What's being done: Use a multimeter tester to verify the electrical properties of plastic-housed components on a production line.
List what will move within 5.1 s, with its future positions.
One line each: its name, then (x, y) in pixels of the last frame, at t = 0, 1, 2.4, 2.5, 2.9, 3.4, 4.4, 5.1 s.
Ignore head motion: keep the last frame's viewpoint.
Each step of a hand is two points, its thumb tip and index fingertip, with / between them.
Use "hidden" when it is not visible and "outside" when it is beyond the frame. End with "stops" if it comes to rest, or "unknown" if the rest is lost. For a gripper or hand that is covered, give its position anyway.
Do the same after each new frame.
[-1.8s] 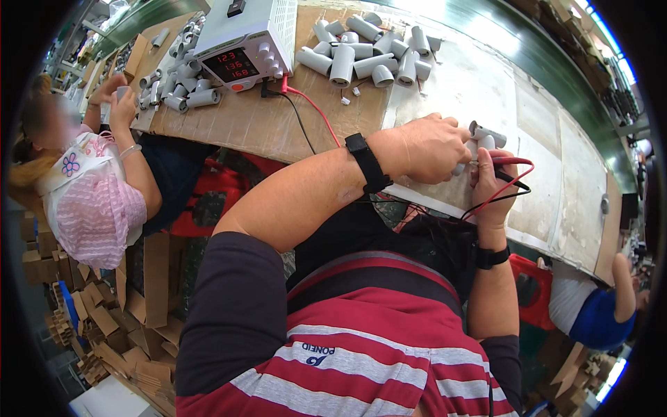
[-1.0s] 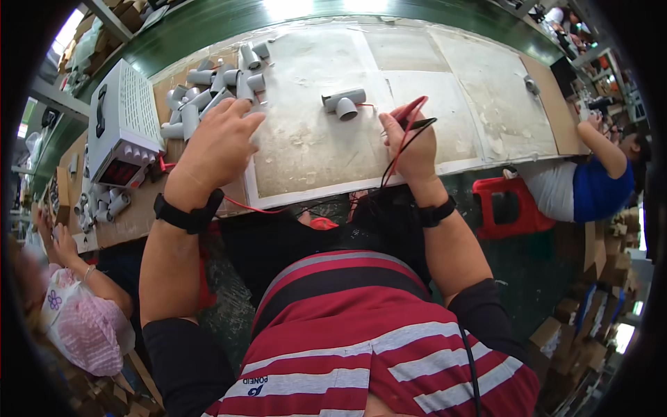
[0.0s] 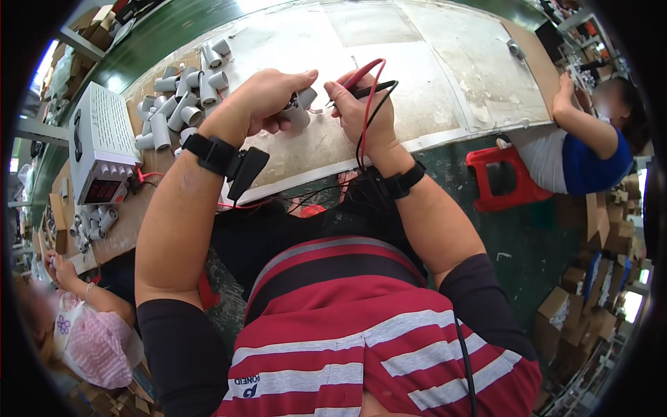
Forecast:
red and black test probes: (357, 88) (350, 86) (374, 90) (354, 87) (351, 88) (353, 82) (372, 84) (365, 87)
gray tubular plastic component: (299, 106) (300, 102) (323, 100) (302, 103) (304, 111) (303, 110) (319, 105) (314, 111)
left hand: (316, 73)/(305, 105) (315, 67)/(305, 97) (323, 72)/(313, 102) (318, 74)/(305, 106) (320, 77)/(310, 114) (312, 75)/(310, 112) (317, 74)/(321, 110) (320, 78)/(319, 112)
right hand: (327, 84)/(334, 88) (318, 86)/(327, 89) (336, 88)/(340, 97) (325, 89)/(330, 96) (323, 88)/(329, 93) (322, 84)/(331, 90) (340, 84)/(342, 88) (341, 83)/(344, 88)

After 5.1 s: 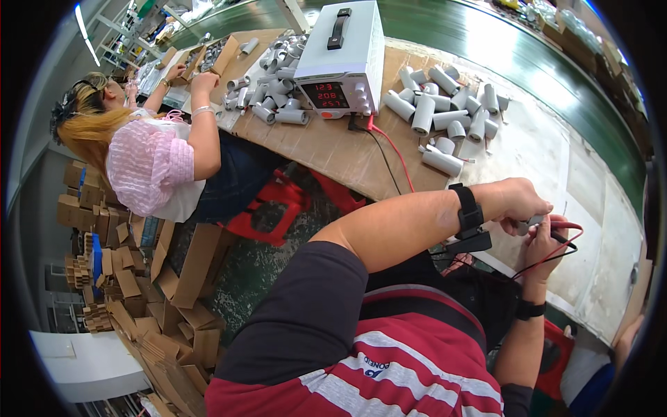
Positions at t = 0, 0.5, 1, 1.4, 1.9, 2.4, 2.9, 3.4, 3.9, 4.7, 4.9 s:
red and black test probes: (557, 230) (556, 231) (562, 240) (566, 247) (565, 243) (565, 240) (565, 240) (542, 256) (540, 253) (548, 262) (534, 251)
gray tubular plastic component: (528, 222) (527, 224) (527, 224) (532, 224) (478, 197) (481, 160) (480, 157) stops
left hand: (549, 205)/(530, 225) (548, 208)/(524, 226) (546, 208)/(523, 226) (545, 217)/(525, 227) (468, 225)/(484, 209) (472, 171)/(484, 166) (493, 193)/(502, 175) (518, 258)/(514, 255) (518, 249)/(514, 249) (523, 249)/(517, 250) (507, 242)/(502, 244)

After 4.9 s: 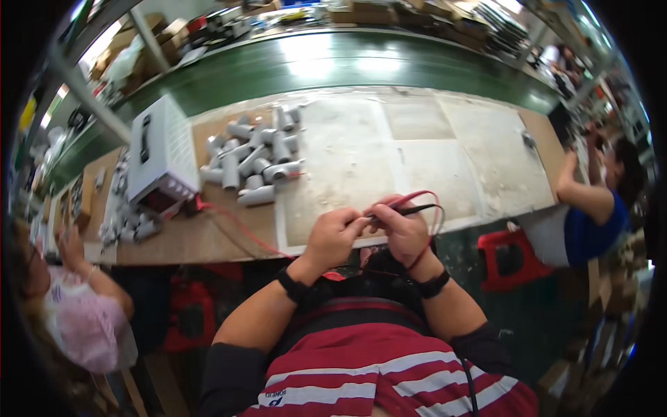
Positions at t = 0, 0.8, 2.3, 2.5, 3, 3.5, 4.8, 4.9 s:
red and black test probes: (394, 210) (443, 184) (436, 194) (438, 196) (451, 178) (447, 182) (463, 181) (461, 183)
left hand: (364, 220)/(364, 224) (358, 228)/(359, 227) (367, 234)/(365, 230) (369, 234)/(365, 232) (318, 185)/(328, 186) (335, 201)/(341, 198) (352, 209)/(357, 207) (355, 211)/(360, 209)
right hand: (379, 207)/(374, 207) (428, 175)/(426, 177) (419, 190)/(420, 185) (421, 191)/(421, 189) (430, 173)/(428, 172) (431, 177)/(429, 176) (449, 173)/(447, 174) (447, 174)/(445, 175)

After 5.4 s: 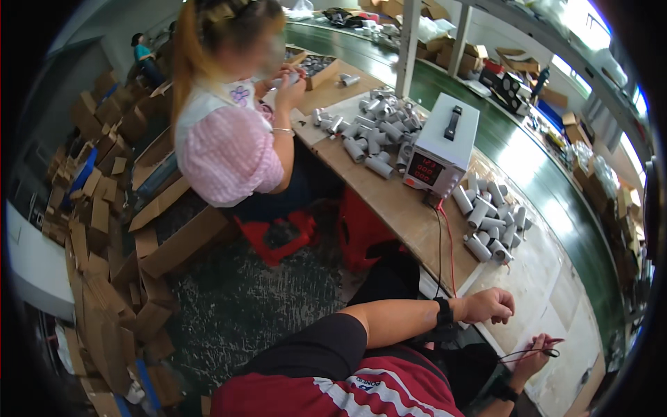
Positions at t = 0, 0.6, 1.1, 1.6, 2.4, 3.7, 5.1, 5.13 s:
red and black test probes: (546, 346) (541, 332) (539, 333) (541, 332) (539, 342) (539, 327) (547, 352) (548, 353)
right hand: (544, 334)/(542, 334) (538, 324)/(535, 327) (534, 325)/(531, 327) (534, 326)/(532, 328) (533, 329)/(531, 331) (534, 324)/(532, 326) (536, 332)/(534, 330) (539, 336)/(537, 334)

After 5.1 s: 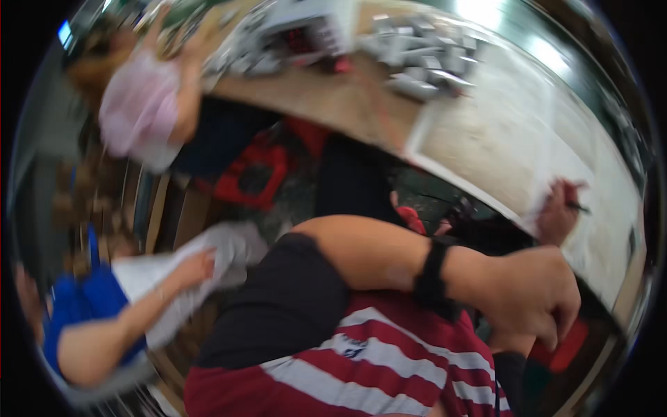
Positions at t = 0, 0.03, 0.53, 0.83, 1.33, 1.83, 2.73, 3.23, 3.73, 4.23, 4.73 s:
red and black test probes: (569, 196) (571, 198) (566, 179) (564, 178) (550, 183) (545, 188) (546, 208) stops
gray tubular plastic component: hidden hidden hidden hidden hidden hidden hidden (523, 27) (541, 40) (536, 130) (536, 130)
bunch of gray plastic components: (595, 93) (595, 93) (595, 93) (595, 93) (595, 93) (595, 93) (595, 93) (595, 93) (595, 93) (595, 93) (524, 47)
left hand: (545, 336)/(549, 327) (547, 338)/(551, 329) (518, 330)/(517, 319) (433, 272)/(419, 259) (516, 336)/(533, 298) (550, 164)/(544, 140) (514, 42)/(524, 15) (511, 40)/(530, 32) (527, 48)/(534, 44) (526, 8)/(520, 7) (517, 23)/(515, 24)
right hand: (544, 172)/(541, 171) (551, 177)/(548, 175) (552, 165)/(549, 165) (551, 164)/(550, 164) (537, 169)/(536, 169) (535, 174)/(535, 175) (531, 187)/(535, 186) unknown

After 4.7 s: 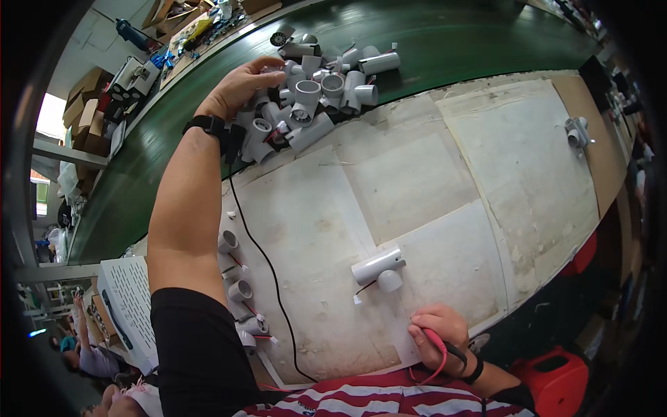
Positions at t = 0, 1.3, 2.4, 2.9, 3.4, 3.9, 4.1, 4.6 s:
red and black test probes: (437, 339) (437, 337) (435, 325) (428, 325) (420, 327) (396, 321) (391, 315) (389, 312)
bunch of gray plastic components: (307, 96) (335, 96) (418, 195) stops
gray tubular plastic component: hidden (199, 140) (201, 135) (307, 131) hidden hidden hidden hidden
gray tubular plastic component: hidden hidden (390, 105) (390, 105) (374, 93) (345, 107) (384, 133) hidden
left hand: (279, 67)/(284, 62) (314, 70)/(305, 64) (206, 139)/(208, 123) (284, 149)/(317, 120) (363, 115)/(353, 79) (323, 118)/(334, 86) (348, 139)/(362, 105) (365, 136)/(364, 96)
right hand: (412, 327)/(416, 321) (413, 325)/(416, 319) (412, 318)/(415, 316) (409, 318)/(413, 318) (407, 320)/(412, 319) (389, 324)/(397, 322) (386, 321)/(394, 318) (388, 322)/(393, 315)

